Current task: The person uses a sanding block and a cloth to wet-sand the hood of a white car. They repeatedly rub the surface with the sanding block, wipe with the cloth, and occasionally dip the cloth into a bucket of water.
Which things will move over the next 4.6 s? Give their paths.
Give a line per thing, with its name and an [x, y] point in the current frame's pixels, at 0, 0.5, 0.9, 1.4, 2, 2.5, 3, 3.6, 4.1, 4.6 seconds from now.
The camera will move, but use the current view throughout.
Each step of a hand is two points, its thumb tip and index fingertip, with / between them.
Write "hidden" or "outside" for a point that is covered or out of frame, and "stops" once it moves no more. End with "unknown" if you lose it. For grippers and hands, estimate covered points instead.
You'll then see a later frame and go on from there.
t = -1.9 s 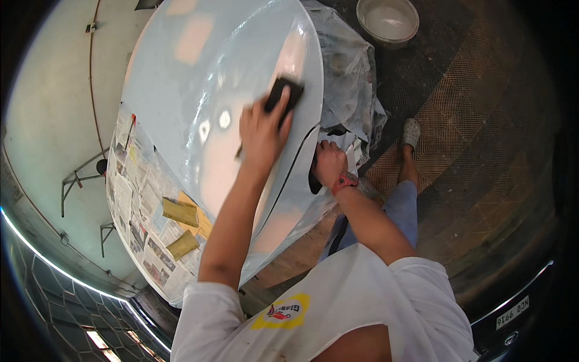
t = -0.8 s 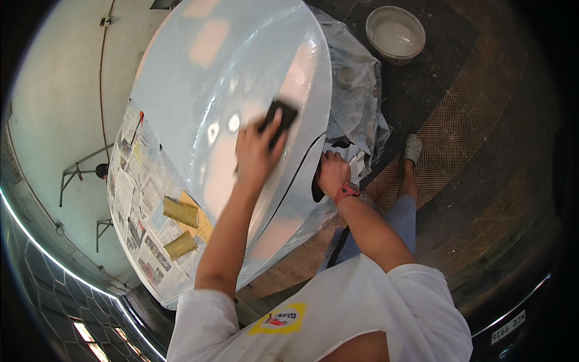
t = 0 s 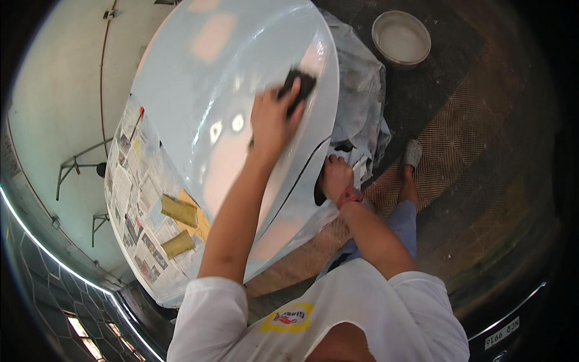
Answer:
black sanding block with sandpaper: [287, 101] [302, 62] [294, 93] [279, 148] [293, 144] [281, 162] [305, 126] [276, 173] [285, 153] [294, 139]
dark blue cloth: hidden hidden hidden [357, 139] [240, 146] [198, 164] [201, 156] [195, 164] stops
left hand: [299, 108]/[297, 84] [316, 74]/[313, 52] [305, 104]/[306, 79] [297, 160]/[285, 131] [246, 155]/[239, 145] [204, 161]/[194, 150] [206, 157]/[201, 146] [201, 160]/[194, 150] stops
right hand: [322, 174]/[325, 162] [321, 176]/[323, 164] [319, 178]/[321, 167] [348, 137]/[357, 127] [276, 134]/[299, 102] [269, 153]/[282, 125] [285, 113]/[304, 81] [269, 161]/[273, 132] [276, 140]/[281, 108] [285, 125]/[290, 92]

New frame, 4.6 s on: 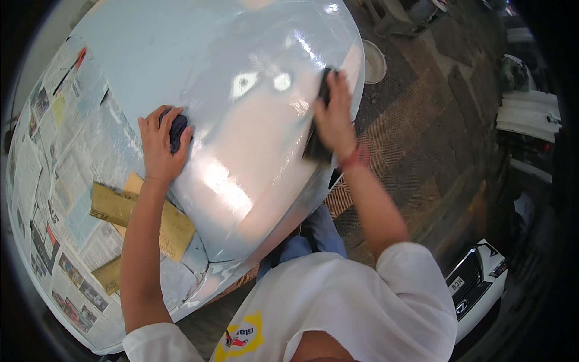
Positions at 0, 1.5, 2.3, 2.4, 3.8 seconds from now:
black sanding block with sandpaper: [323, 118] [331, 114] [342, 127] [286, 180] [341, 112]
dark blue cloth: [175, 129] [172, 135] [192, 112] [182, 116] [198, 106]
left hand: [187, 126]/[181, 108] [182, 133]/[174, 111] [198, 112]/[190, 92] [193, 115]/[184, 95] [208, 110]/[200, 89]
right hand: [318, 102]/[334, 74] [328, 99]/[345, 71] [332, 112]/[356, 91] [286, 160]/[311, 130] [337, 90]/[360, 76]

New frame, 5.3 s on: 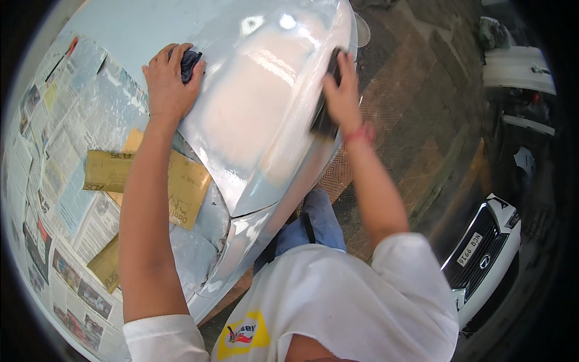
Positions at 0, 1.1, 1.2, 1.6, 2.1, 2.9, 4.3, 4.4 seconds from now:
black sanding block with sandpaper: [329, 96] [348, 61] [330, 69] [341, 47] [339, 34] [318, 53] [334, 40] [325, 49]
dark blue cloth: [188, 64] [191, 63] [188, 66] [190, 65] [185, 70] [175, 87] stops
left hand: [197, 63]/[188, 46] [201, 62]/[193, 44] [198, 64]/[189, 47] [198, 64]/[190, 47] [193, 69]/[186, 49] [184, 86]/[175, 67] stops
right hand: [322, 82]/[338, 57] [343, 44]/[356, 28] [325, 53]/[340, 33] [332, 28]/[346, 15] [329, 20]/[341, 6] [311, 43]/[322, 21] [328, 27]/[339, 10] [319, 36]/[332, 15]

